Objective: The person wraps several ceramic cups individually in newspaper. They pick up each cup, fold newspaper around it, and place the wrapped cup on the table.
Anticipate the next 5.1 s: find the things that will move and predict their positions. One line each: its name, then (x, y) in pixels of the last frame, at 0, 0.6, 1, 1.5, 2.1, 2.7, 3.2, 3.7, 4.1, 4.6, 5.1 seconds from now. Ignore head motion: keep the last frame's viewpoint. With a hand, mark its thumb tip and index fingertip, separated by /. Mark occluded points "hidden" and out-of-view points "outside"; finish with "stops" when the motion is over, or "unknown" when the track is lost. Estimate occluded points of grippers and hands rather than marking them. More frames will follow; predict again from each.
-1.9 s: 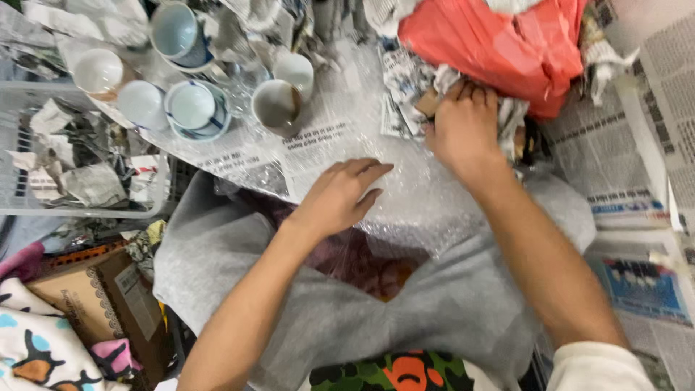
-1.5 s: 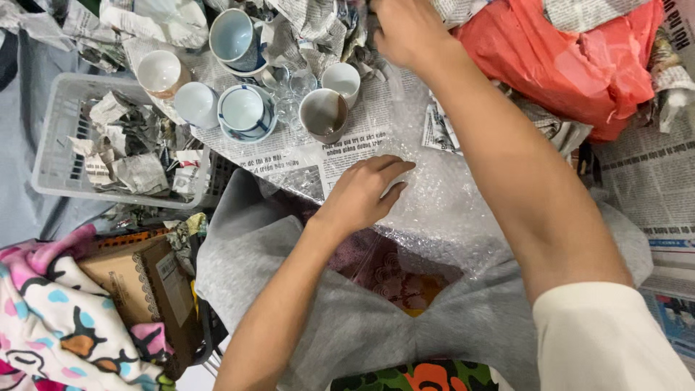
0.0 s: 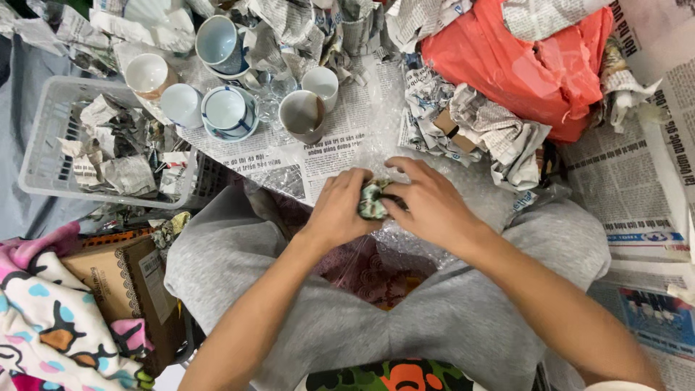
newspaper sheet with green colour advert: (374, 199) (381, 188) (384, 183) (386, 184) (386, 190) (384, 191) (384, 185) (397, 185) (402, 183) (390, 183) (398, 186)
left hand: (381, 221)/(371, 177) (386, 213)/(381, 165) (388, 208)/(379, 158) (387, 210)/(380, 161) (395, 215)/(395, 165) (377, 213)/(394, 170) (370, 182)/(386, 169) (356, 192)/(386, 157) (390, 192)/(391, 159) (370, 155)/(370, 159) (407, 218)/(387, 164)
right hand: (389, 205)/(387, 193) (389, 192)/(387, 183) (400, 177)/(401, 174) (394, 186)/(399, 168) (409, 194)/(399, 184) (400, 207)/(396, 198) (402, 195)/(403, 188) (454, 180)/(452, 171) (465, 169)/(465, 161) (395, 196)/(399, 159) (407, 189)/(405, 158)

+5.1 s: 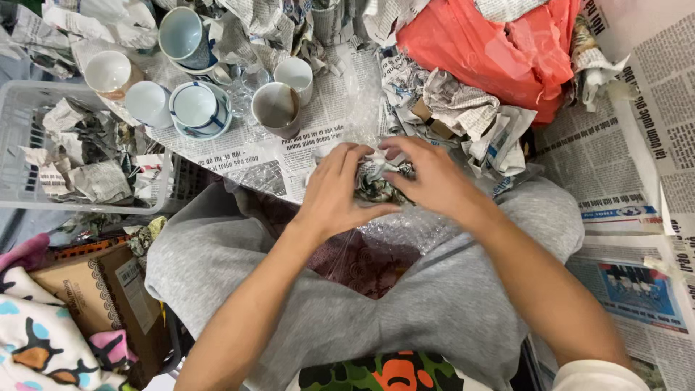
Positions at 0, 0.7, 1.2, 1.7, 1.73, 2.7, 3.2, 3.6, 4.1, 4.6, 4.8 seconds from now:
small pink ceramic cup: hidden (374, 180) (365, 171) (365, 179) (365, 179) (356, 178) (245, 173) (225, 151) stops
newspaper sheet with green colour advert: (378, 176) (392, 171) (371, 173) (379, 157) (379, 157) (371, 144) (356, 159) (354, 151) (359, 153) (361, 163) (343, 141)
left hand: (390, 208)/(365, 154) (386, 209)/(368, 147) (375, 196)/(362, 154) (369, 217)/(372, 152) (369, 219)/(372, 151) (368, 202)/(359, 144) (276, 184)/(243, 146) (257, 159)/(217, 133) (249, 164)/(192, 120) (323, 210)/(323, 168) (311, 166)/(308, 146)
right hand: (388, 178)/(383, 146) (412, 139)/(421, 132) (379, 173)/(384, 158) (390, 217)/(385, 206) (391, 220)/(387, 211) (375, 197)/(377, 165) (382, 205)/(383, 167) (411, 247)/(372, 185) (410, 196)/(380, 186) (413, 172)/(400, 155) (413, 145)/(407, 99)

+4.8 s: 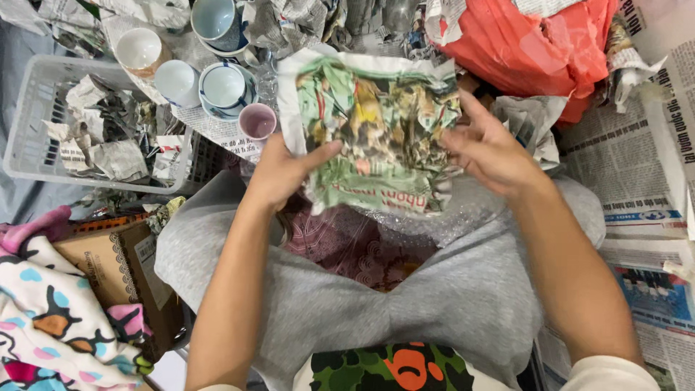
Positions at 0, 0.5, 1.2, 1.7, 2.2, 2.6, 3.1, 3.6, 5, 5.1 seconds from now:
newspaper sheet with green colour advert: (371, 130) (364, 129) (388, 145) (391, 148) (383, 146) (379, 159) (391, 190) (367, 175) (392, 203) (389, 192)
left hand: (337, 153)/(336, 133) (315, 141)/(311, 121) (346, 172)/(288, 68) (341, 163)/(327, 103) (341, 170)/(315, 126) (369, 189)/(360, 120) (378, 195)/(385, 189) (349, 153)/(364, 146) (382, 220)/(403, 183) (385, 201)/(401, 165)
right hand: (442, 139)/(438, 93) (422, 158)/(419, 112) (440, 129)/(442, 88) (440, 130)/(437, 110) (442, 145)/(433, 128) (427, 163)/(412, 153) (407, 175)/(408, 156) (382, 222)/(362, 187) (387, 195)/(398, 148) (386, 178)/(398, 133)

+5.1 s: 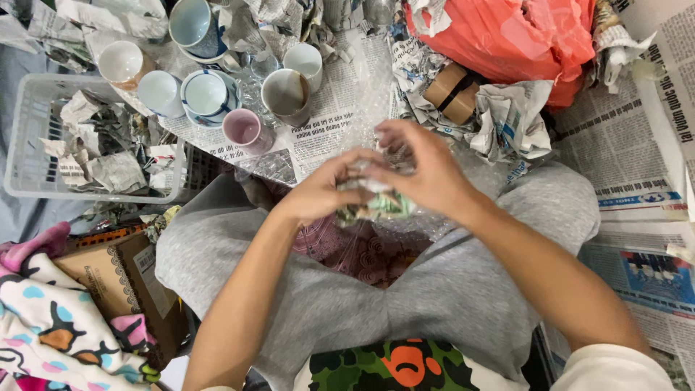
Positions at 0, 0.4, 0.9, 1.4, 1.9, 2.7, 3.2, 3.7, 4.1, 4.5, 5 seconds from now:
newspaper sheet with green colour advert: (375, 190) (371, 157) (358, 178) (361, 179) (375, 160) (386, 128) (427, 114) (431, 111) (428, 114) (428, 114) hidden
crumpled black-and-white newspaper piece: (433, 165) (433, 165) (433, 165) (433, 165) (433, 165) (433, 165) (433, 165) (433, 165) (433, 165) (404, 179) (395, 162)
left hand: (371, 200)/(386, 162) (356, 165)/(358, 145) (355, 171)/(364, 157) (349, 158)/(360, 159) (352, 153)/(362, 153) (385, 134)/(375, 112) (427, 120)/(417, 107) (433, 110)/(423, 105) (404, 97)/(404, 84) (387, 191)/(373, 159) (346, 136)/(379, 143)
right hand: (370, 177)/(379, 129) (381, 160)/(377, 140) (396, 171)/(367, 162) (370, 203)/(364, 168) (381, 168)/(377, 151) (452, 110)/(437, 71) (456, 114)/(440, 70) (449, 124)/(433, 87) (399, 196)/(406, 138) (406, 179)/(396, 152) (403, 150)/(395, 131)

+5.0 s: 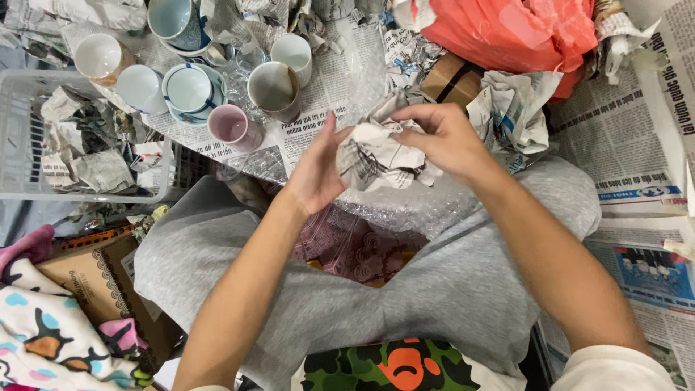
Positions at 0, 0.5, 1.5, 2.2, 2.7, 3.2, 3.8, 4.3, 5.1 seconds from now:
crumpled black-and-white newspaper piece: (382, 152) (376, 162) (473, 129) (481, 114) stops
white ceramic cup with dark lettering: hidden hidden hidden hidden hidden hidden (358, 63) (371, 158) (366, 157)
newspaper sheet with blue print: hidden hidden hidden hidden hidden hidden (360, 59) (372, 155) (368, 155)
left hand: (336, 126)/(371, 133) (377, 166)/(382, 149) (400, 179)/(403, 158) (401, 193)/(401, 173) (376, 187)/(374, 161) (369, 194)/(367, 164) (358, 169)/(328, 119) (374, 183)/(368, 124) (356, 155)/(361, 136)
right hand: (396, 139)/(387, 120) (390, 157)/(379, 131) (483, 136)/(484, 134) (461, 121)/(480, 83) (337, 59)/(337, 28) (336, 26)/outside (367, 123)/(375, 100) (392, 180)/(393, 164) (388, 137)/(384, 128)

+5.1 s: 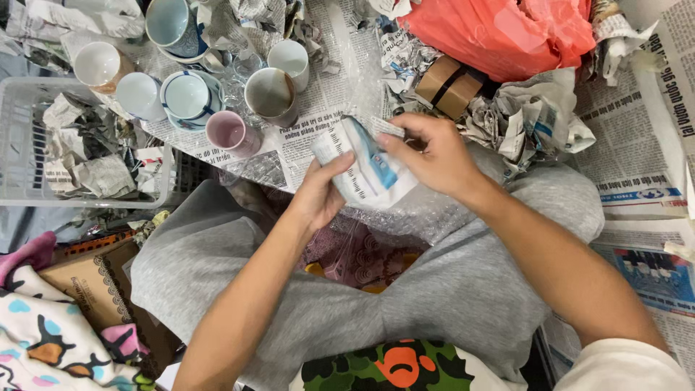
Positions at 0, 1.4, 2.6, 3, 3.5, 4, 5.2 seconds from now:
white ceramic cup with dark lettering: (362, 163) (359, 173) hidden (359, 167) (327, 153) (353, 172) (403, 132)
newspaper sheet with blue print: (364, 161) (362, 169) (396, 187) (354, 134) (320, 133) (348, 155) (315, 126)
left hand: (351, 161)/(356, 141) (365, 200)/(359, 138) (384, 249)/(398, 183) (380, 194)/(356, 145) (357, 182)/(316, 135) (329, 163)/(322, 128) (313, 129)/(306, 114)
right hand: (382, 144)/(379, 134) (396, 162)/(397, 160) (390, 138)/(407, 110) (392, 186)/(399, 141) (380, 224)/(365, 217) (406, 177)/(401, 132) (407, 165)/(413, 145)

